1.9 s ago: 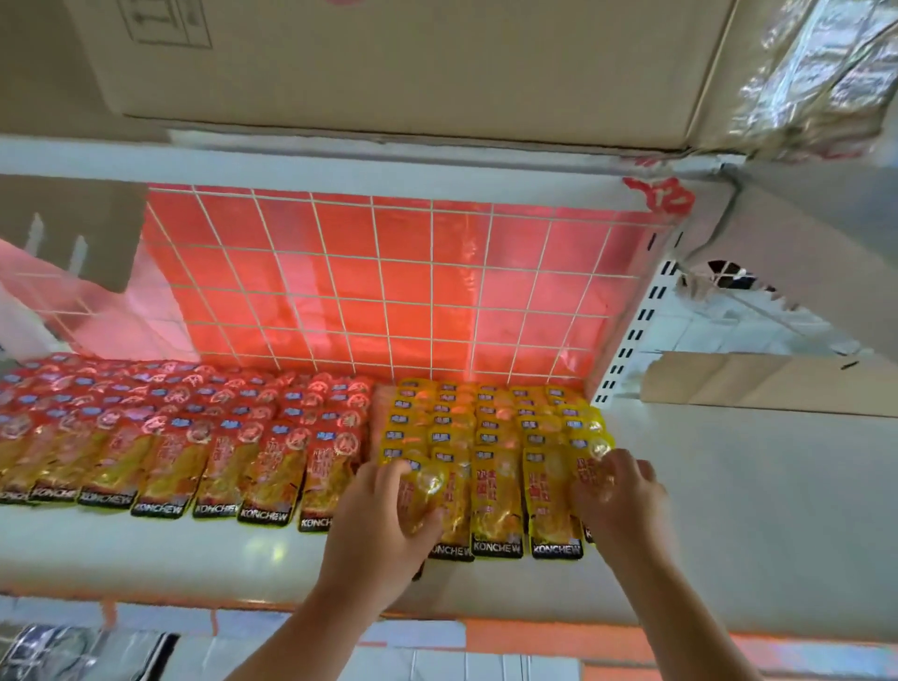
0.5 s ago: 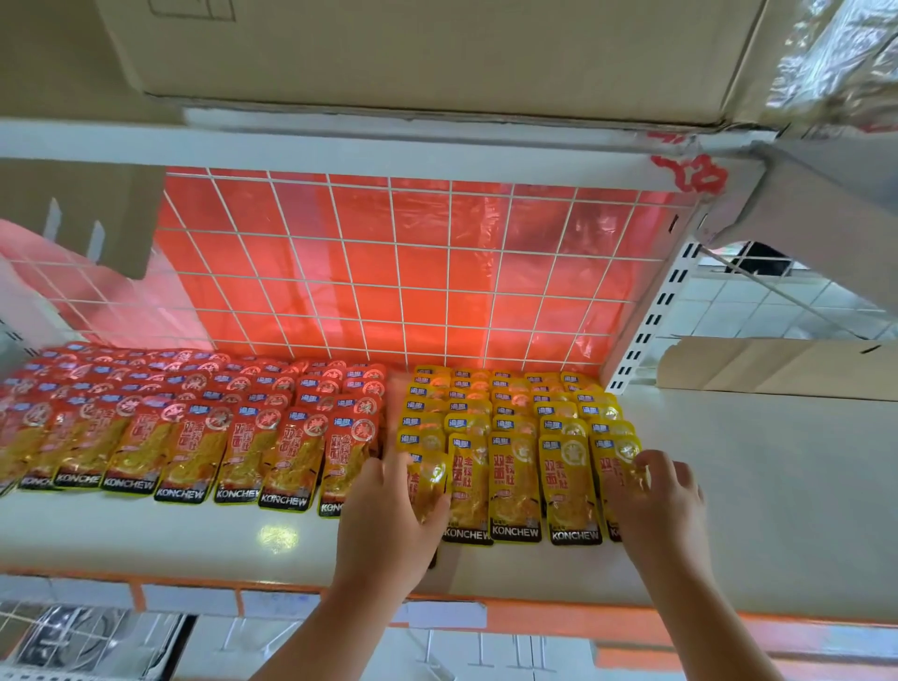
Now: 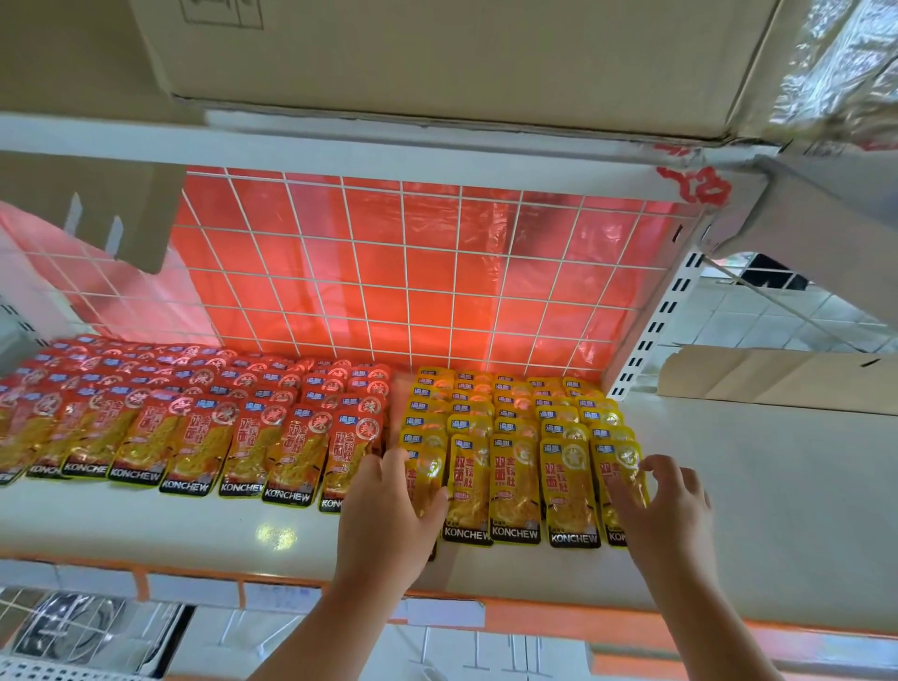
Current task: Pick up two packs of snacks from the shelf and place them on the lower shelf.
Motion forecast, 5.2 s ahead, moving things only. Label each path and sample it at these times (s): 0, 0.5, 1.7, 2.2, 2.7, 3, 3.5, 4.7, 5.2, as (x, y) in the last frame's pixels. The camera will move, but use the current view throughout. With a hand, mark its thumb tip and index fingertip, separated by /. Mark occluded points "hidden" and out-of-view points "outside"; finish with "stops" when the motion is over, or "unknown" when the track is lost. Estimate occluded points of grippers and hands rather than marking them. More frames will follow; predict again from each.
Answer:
yellow snack pack: (424, 486) (421, 485) (363, 573) hidden hidden hidden hidden hidden hidden
yellow snack pack: (617, 486) (618, 486) (661, 584) hidden hidden hidden hidden hidden hidden
left hand: (445, 487)/(409, 460) (442, 483)/(409, 459) (823, 66)/outside unknown
right hand: (614, 475)/(636, 469) (613, 470)/(636, 459) outside unknown

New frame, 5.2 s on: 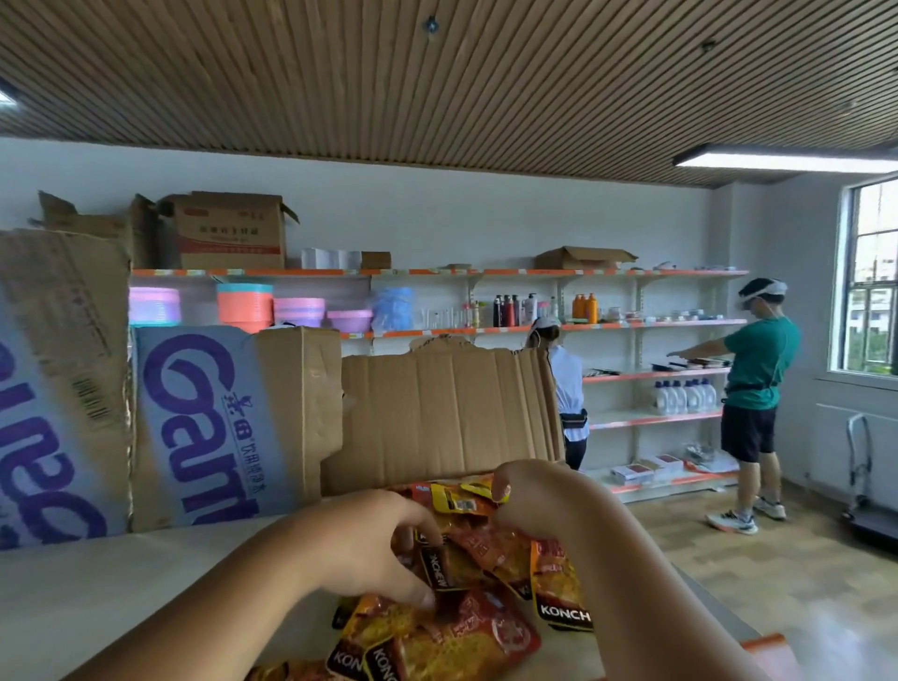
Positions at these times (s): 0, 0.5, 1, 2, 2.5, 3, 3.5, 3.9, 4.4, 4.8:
red snack pack: hidden (367, 605) (364, 576) (354, 572) (356, 573) (355, 563) (371, 487) (126, 511) hidden hidden
red snack pack: hidden hidden (555, 569) (570, 572) (529, 543) (491, 509) (455, 433) (283, 448) hidden hidden
left hand: (439, 607)/(450, 545) (412, 627)/(439, 529) (380, 610)/(416, 527) (381, 592)/(398, 520) (382, 590)/(396, 522) (381, 577)/(394, 533) (369, 523)/(381, 469) (128, 572)/(138, 503) unknown
right hand: (495, 514)/(493, 491) (476, 535)/(488, 493) (478, 513)/(475, 487) (508, 580)/(499, 520) (481, 568)/(478, 513) (469, 530)/(464, 492) (444, 459)/(448, 425) (268, 487)/(274, 437) unknown

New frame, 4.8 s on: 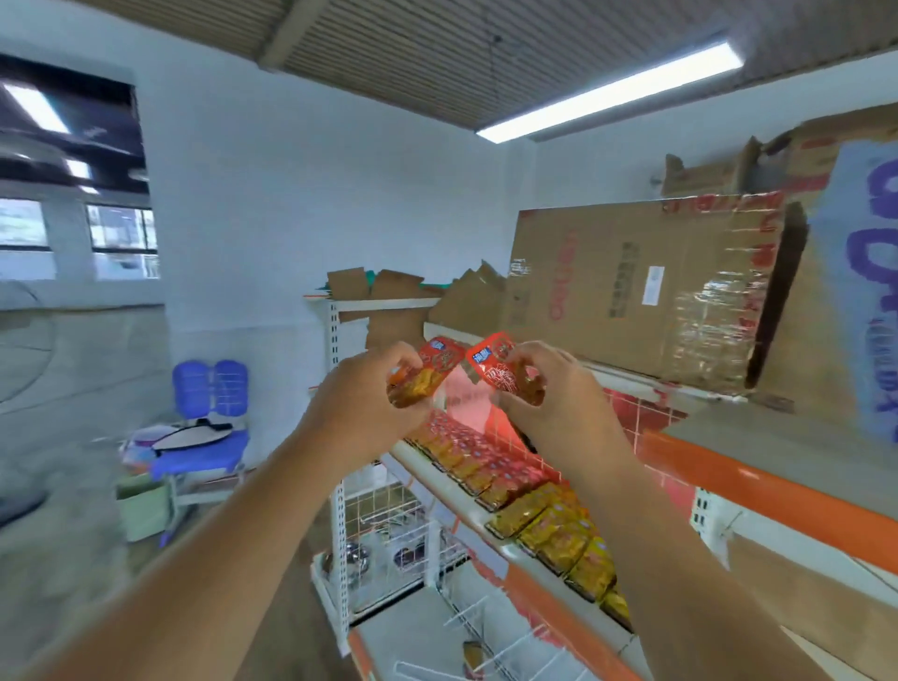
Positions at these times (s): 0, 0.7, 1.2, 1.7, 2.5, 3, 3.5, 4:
red snack pack: (424, 374) (403, 337) (383, 351) (359, 364) (391, 394) (399, 414) stops
red snack pack: (504, 369) (452, 329) (424, 347) (394, 360) (407, 416) (408, 429) stops
left hand: (437, 401)/(425, 367) (414, 352)/(403, 332) (390, 363)/(383, 348) (363, 373)/(361, 362) (393, 400)/(393, 387) (399, 416)/(400, 408) (398, 423)/(399, 412) (398, 421)/(402, 415)
right hand: (491, 396)/(506, 368) (440, 342)/(452, 329) (421, 363)/(427, 349) (383, 365)/(398, 355) (399, 406)/(426, 403) (401, 418)/(425, 416) (397, 419)/(418, 418) (402, 421)/(418, 419)

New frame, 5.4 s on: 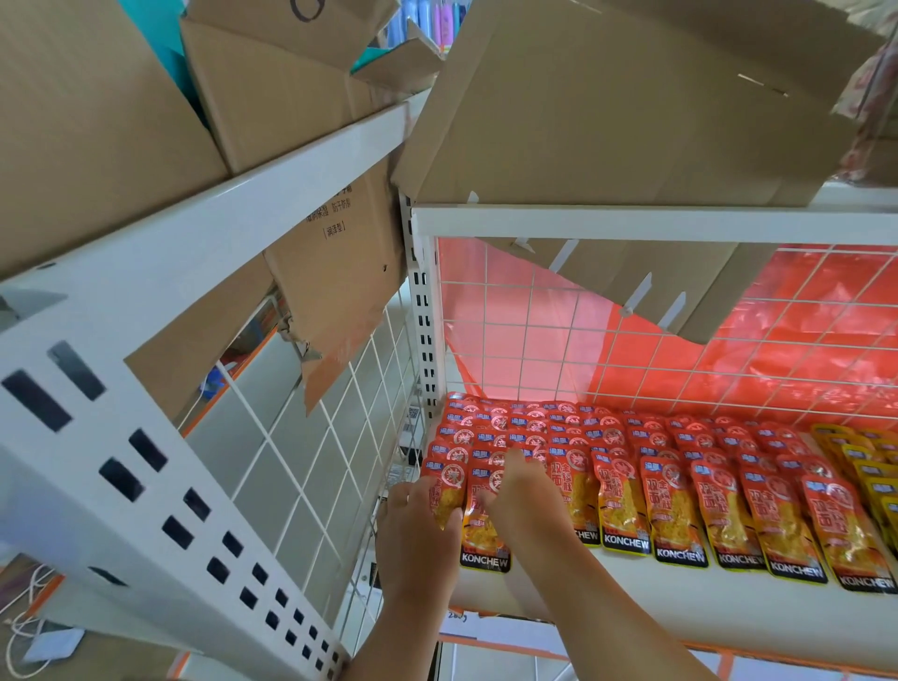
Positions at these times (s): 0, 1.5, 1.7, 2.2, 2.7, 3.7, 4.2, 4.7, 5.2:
left hand: (456, 504)/(434, 476) outside unknown
right hand: (477, 489)/(505, 457) outside unknown

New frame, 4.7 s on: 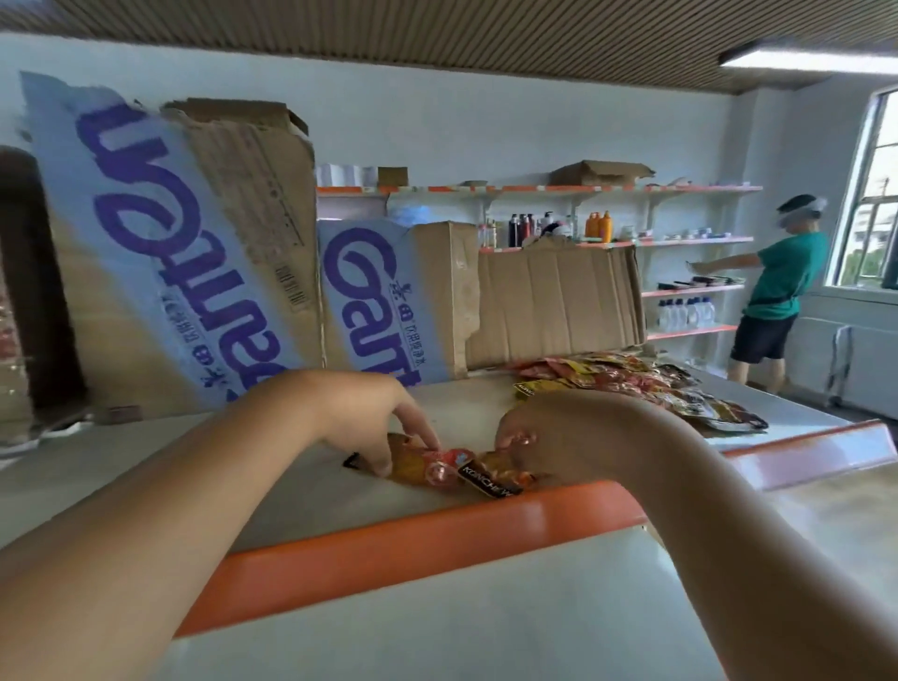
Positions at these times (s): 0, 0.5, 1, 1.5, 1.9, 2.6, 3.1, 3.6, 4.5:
red snack pack: (407, 462) (316, 459) (305, 465) (304, 464) (315, 463) (335, 466) (348, 474) (353, 477) outside
red snack pack: (498, 470) (390, 439) (403, 438) (395, 437) (407, 441) (428, 441) (452, 449) (446, 453) outside
left hand: (386, 470)/(442, 445) (268, 458)/(336, 441) (312, 486)/(314, 446) (316, 484)/(319, 453) (332, 482)/(330, 450) (347, 490)/(335, 461) (350, 497)/(342, 465) (359, 504)/(361, 465) outside
right hand: (515, 457)/(502, 451) (407, 443)/(398, 453) (397, 454)/(405, 430) (402, 451)/(408, 439) (417, 449)/(401, 428) (433, 442)/(425, 431) (460, 460)/(442, 440) (455, 462)/(442, 445) outside

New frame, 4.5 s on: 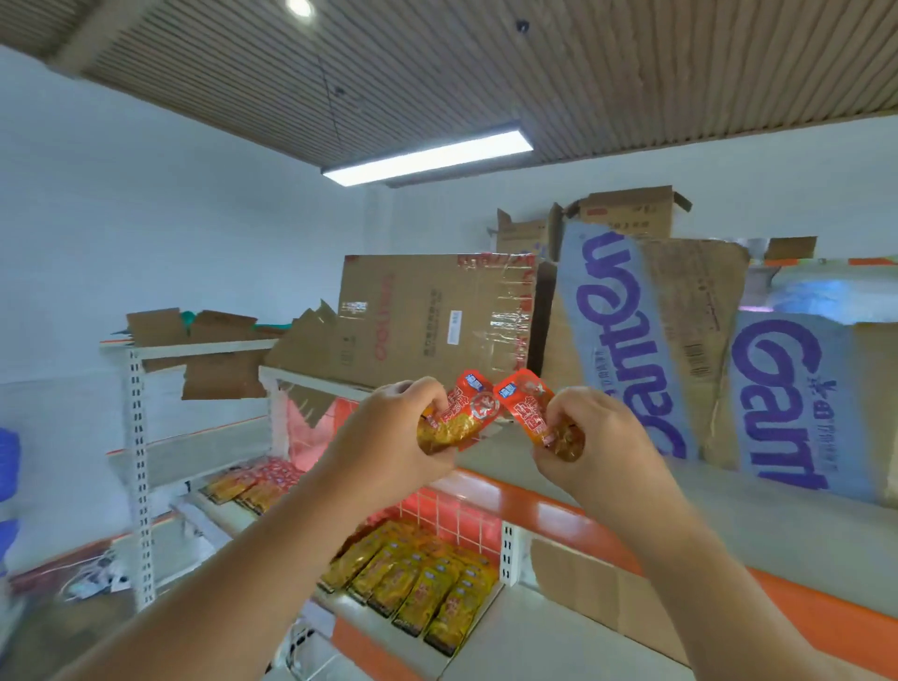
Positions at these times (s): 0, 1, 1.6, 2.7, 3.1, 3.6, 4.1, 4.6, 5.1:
red snack pack: (457, 414) (67, 505) (176, 450) (221, 466) (224, 470) (223, 474) (226, 477) (225, 477) (211, 466)
red snack pack: (539, 413) (178, 499) (232, 460) (246, 487) (248, 489) (246, 496) (247, 500) (245, 497) (249, 482)
left hand: (456, 455)/(446, 416) (90, 538)/(75, 510) (184, 473)/(179, 462) (239, 487)/(239, 481) (243, 490)/(247, 484) (242, 492)/(251, 483) (242, 496)/(251, 486) (242, 495)/(251, 485) (250, 469)/(262, 464)
right hand: (541, 457)/(554, 442) (174, 534)/(187, 519) (228, 481)/(235, 472) (239, 497)/(249, 494) (240, 494)/(255, 492) (246, 493)/(261, 496) (250, 495)/(258, 505) (253, 492)/(254, 503) (266, 468)/(260, 475)

